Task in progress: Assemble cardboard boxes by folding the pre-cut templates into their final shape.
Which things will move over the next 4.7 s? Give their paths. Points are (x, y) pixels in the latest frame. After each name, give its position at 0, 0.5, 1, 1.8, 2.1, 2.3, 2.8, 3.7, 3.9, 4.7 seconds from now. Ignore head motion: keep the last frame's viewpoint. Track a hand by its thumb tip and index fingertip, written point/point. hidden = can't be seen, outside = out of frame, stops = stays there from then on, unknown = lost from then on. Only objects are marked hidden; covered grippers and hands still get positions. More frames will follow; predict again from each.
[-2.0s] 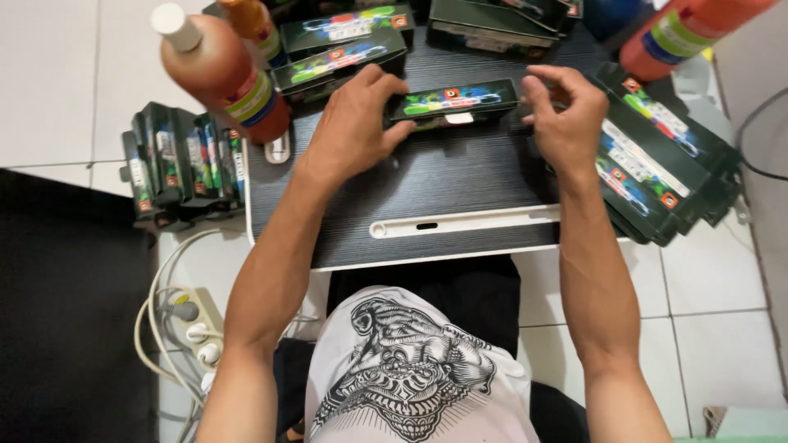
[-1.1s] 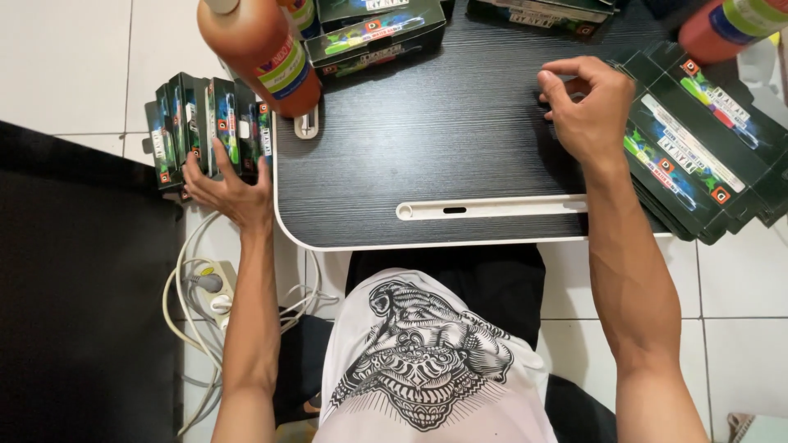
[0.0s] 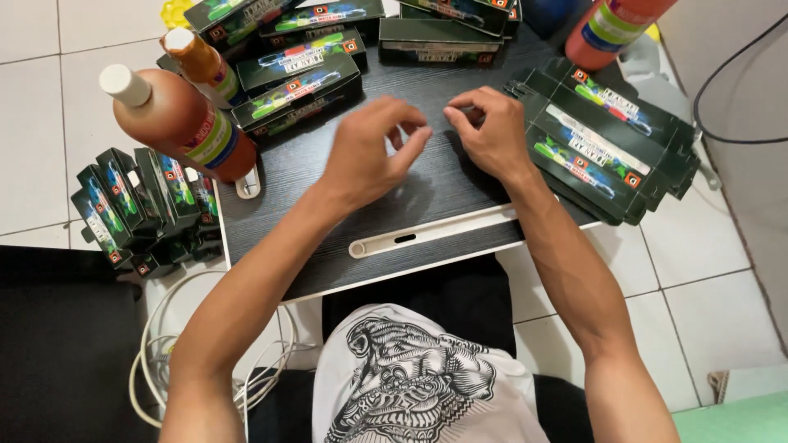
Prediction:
pre-cut cardboard box template: (600, 139) (600, 139) (607, 131) (599, 127) (639, 90) (756, 53) (437, 126) (382, 136) (380, 135) (394, 162)
left hand: (427, 129)/(424, 120) (430, 136)/(427, 129) (424, 141)/(421, 137) (422, 142)/(419, 137) (417, 141)/(417, 132) (436, 150)/(427, 132) (380, 111)/(371, 79) (424, 181)/(426, 155) (421, 169)/(434, 150) (446, 183)/(438, 148)
right hand: (448, 110)/(449, 105) (539, 166)/(575, 120) (539, 172)/(566, 142) (566, 158)/(572, 156) (726, 105)/(708, 111) outside (475, 154)/(486, 154) (444, 149)/(445, 133) (442, 146)/(447, 122) (438, 136)/(445, 111)

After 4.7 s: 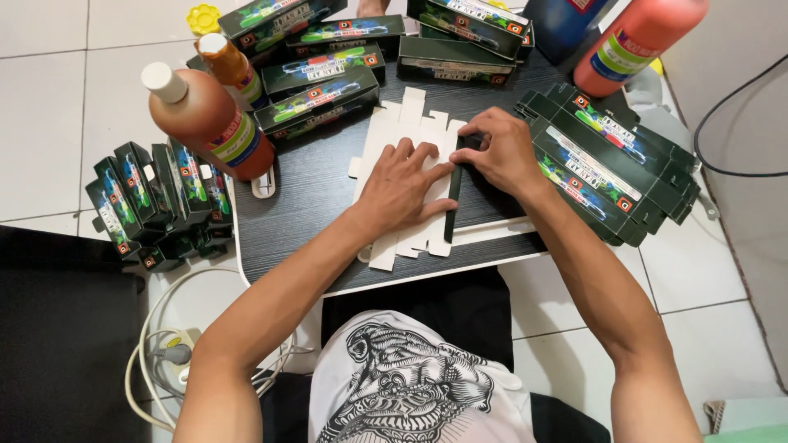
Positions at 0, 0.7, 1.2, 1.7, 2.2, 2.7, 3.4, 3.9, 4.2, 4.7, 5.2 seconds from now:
left hand: (457, 202)/(450, 168) (451, 203)/(434, 151) (453, 210)/(446, 143) (449, 191)/(446, 151) (442, 179)/(444, 148) (445, 181)/(445, 159) (440, 190)/(440, 156) (441, 193)/(435, 160) (440, 204)/(438, 158) (440, 203)/(444, 145) (441, 199)/(444, 151)
right hand: (450, 157)/(459, 133) (441, 134)/(476, 136) (447, 162)/(469, 166) (444, 192)/(474, 203) (441, 232)/(469, 232) (449, 222)/(468, 199) (441, 173)/(473, 155) (443, 130)/(473, 142) (446, 112)/(473, 140) (442, 146)/(475, 147) (444, 181)/(476, 189)

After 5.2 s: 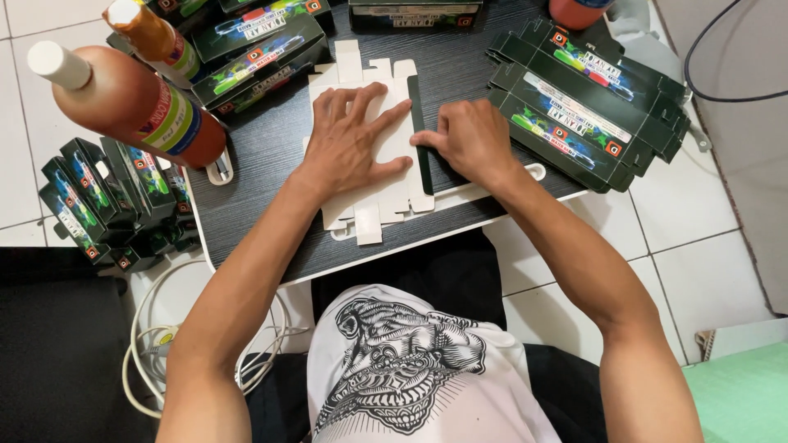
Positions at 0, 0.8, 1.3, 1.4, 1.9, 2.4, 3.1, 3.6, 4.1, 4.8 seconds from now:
left hand: (410, 160)/(409, 107) (409, 161)/(408, 107) (419, 153)/(410, 97) (414, 148)/(405, 96) (398, 114)/(378, 85) (394, 132)/(384, 101) (405, 172)/(389, 94) (403, 177)/(388, 96) (401, 176)/(385, 97) (408, 180)/(382, 95)
right hand: (413, 140)/(448, 144) (416, 192)/(453, 198) (417, 180)/(441, 154) (427, 174)/(441, 148) (388, 179)/(402, 156) (378, 200)/(393, 172) (383, 80)/(421, 81) (386, 91)/(430, 85) (396, 140)/(437, 134) (418, 192)/(454, 184)

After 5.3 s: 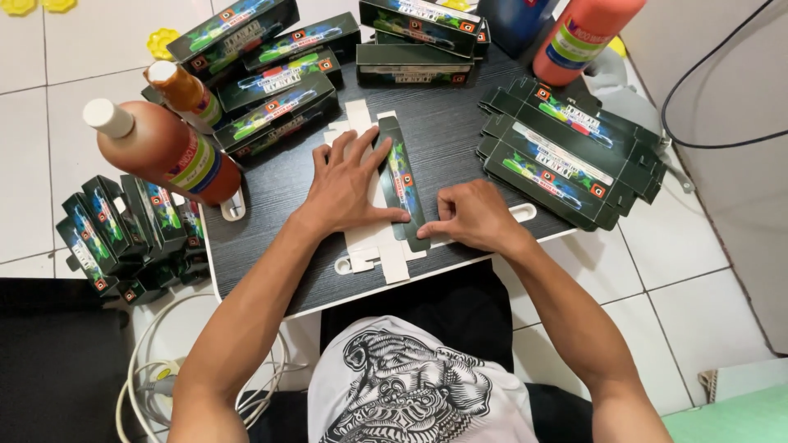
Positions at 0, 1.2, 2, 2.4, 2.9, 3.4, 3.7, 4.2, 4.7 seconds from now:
pre-cut cardboard box template: (380, 191) (381, 194) (383, 197) (384, 199) (383, 198) (385, 197) (384, 197) (390, 197) (405, 202)
left hand: (411, 220)/(388, 142) (411, 227)/(383, 146) (413, 240)/(386, 147) (414, 235)/(383, 146) (415, 236)/(384, 148) (413, 237)/(383, 147) (412, 239)/(384, 148) (418, 190)/(373, 138) (389, 179)/(395, 181)
right hand: (422, 234)/(451, 224) (400, 190)/(431, 180) (391, 136)/(434, 140) (392, 153)/(437, 149) (404, 189)/(447, 187) (416, 230)/(460, 232) (420, 242)/(465, 241) (420, 241)/(460, 244) (408, 214)/(427, 169)

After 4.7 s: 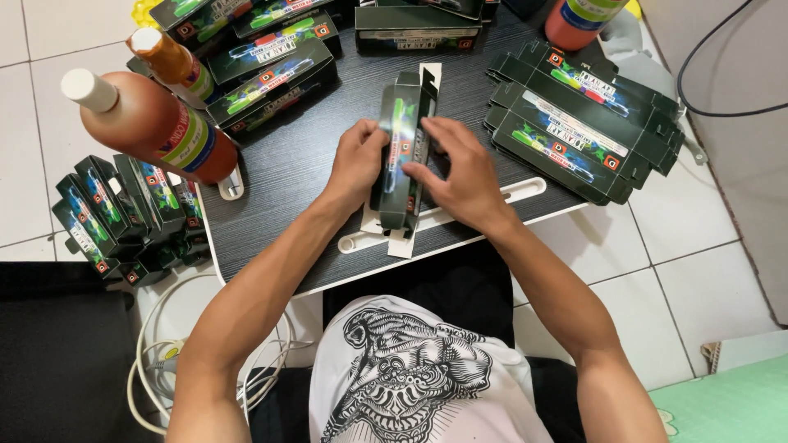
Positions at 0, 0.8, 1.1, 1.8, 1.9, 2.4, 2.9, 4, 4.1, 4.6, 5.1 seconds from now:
left hand: (385, 135)/(391, 138) (405, 158)/(386, 121) (418, 179)/(387, 121) (417, 177)/(387, 118) (417, 176)/(387, 116) (419, 178)/(386, 118) (429, 195)/(384, 116) (425, 199)/(388, 120) stops
right hand: (404, 168)/(423, 122) (404, 96)/(417, 99) (388, 90)/(421, 91) (401, 128)/(440, 123) (404, 135)/(443, 130) (429, 177)/(457, 179) (437, 204)/(457, 193) (399, 136)/(431, 117) (400, 132)/(432, 114) (391, 92)/(425, 105) (394, 117)/(437, 123)

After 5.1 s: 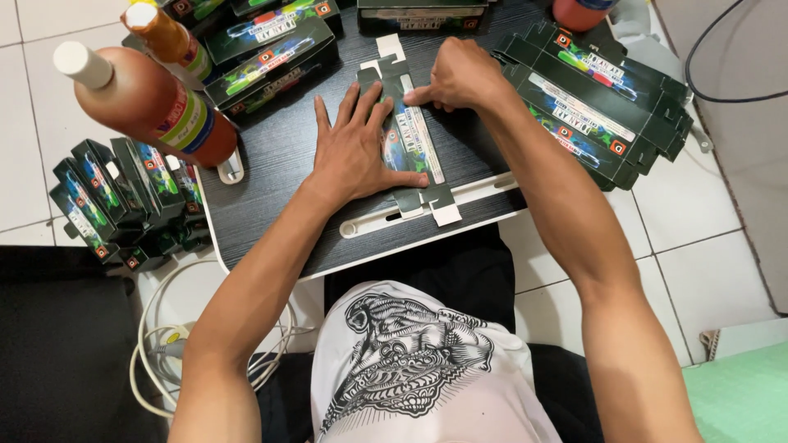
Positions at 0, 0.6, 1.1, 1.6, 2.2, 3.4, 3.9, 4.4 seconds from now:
pre-cut cardboard box template: (406, 133) (405, 132) (403, 134) (410, 136) (430, 118) (390, 143) (396, 139) (402, 134)
left hand: (431, 187)/(392, 98) (431, 186)/(391, 103) (398, 111)/(356, 69) (389, 99)/(375, 66) (397, 150)/(400, 152) (416, 171)/(413, 118) (425, 160)/(410, 106) (431, 174)/(405, 96)
right hand: (400, 100)/(444, 107) (424, 168)/(478, 162) (431, 189)/(471, 183) (413, 218)/(439, 118) (451, 89)/(458, 91) (403, 97)/(424, 62) (414, 97)/(431, 77) (403, 80)/(439, 76)

